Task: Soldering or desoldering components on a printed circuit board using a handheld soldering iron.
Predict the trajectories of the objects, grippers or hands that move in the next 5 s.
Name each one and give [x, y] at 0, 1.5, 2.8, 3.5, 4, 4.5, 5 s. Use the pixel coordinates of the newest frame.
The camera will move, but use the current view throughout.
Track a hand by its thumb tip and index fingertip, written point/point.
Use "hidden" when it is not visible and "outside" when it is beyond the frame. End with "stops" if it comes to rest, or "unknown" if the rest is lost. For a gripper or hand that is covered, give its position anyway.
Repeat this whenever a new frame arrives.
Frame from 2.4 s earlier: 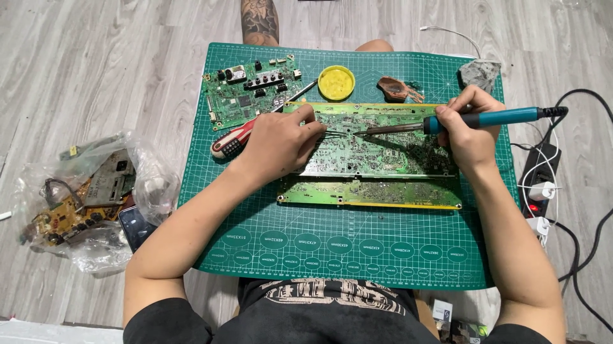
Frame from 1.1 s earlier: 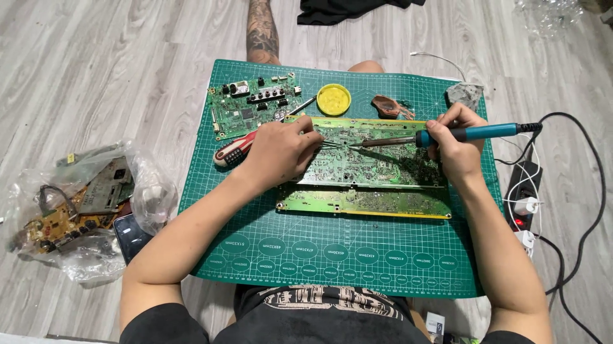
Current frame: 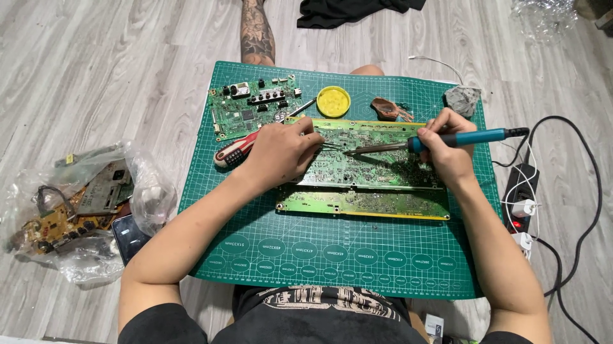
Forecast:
teal-handled soldering iron: [416, 144] [423, 146] [435, 143] [436, 141] [435, 141] [425, 150] [423, 149]
thin metal tweezers: [326, 144] [326, 145] [339, 157] [339, 157] [336, 155] stops
left hand: [317, 142]/[315, 145] [316, 143]/[316, 145] [328, 150]/[329, 155] [323, 156]/[331, 151] [325, 153]/[326, 150] [319, 155]/[324, 149] [318, 156]/[326, 150]
right hand: [419, 128]/[427, 136] [429, 127]/[439, 139] [445, 115]/[448, 121] [437, 123]/[461, 115] [464, 108]/[461, 132] [470, 115]/[455, 153] [469, 116]/[456, 155]

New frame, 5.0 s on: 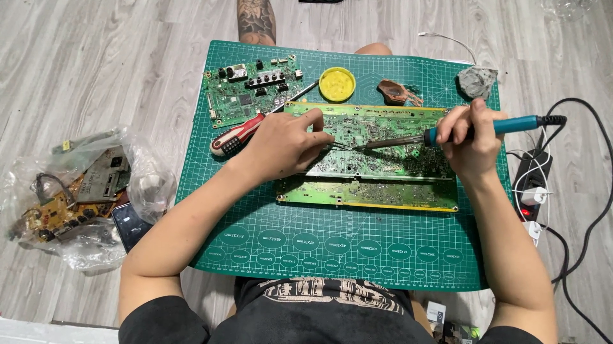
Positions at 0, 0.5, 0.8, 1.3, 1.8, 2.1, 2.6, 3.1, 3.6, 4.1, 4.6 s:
right hand: [482, 101]/[466, 143] [472, 87]/[462, 124] [471, 89]/[458, 124] [472, 87]/[459, 124] [471, 87]/[457, 123] [471, 87]/[456, 124] [473, 91]/[457, 130] [482, 97]/[457, 141] stops

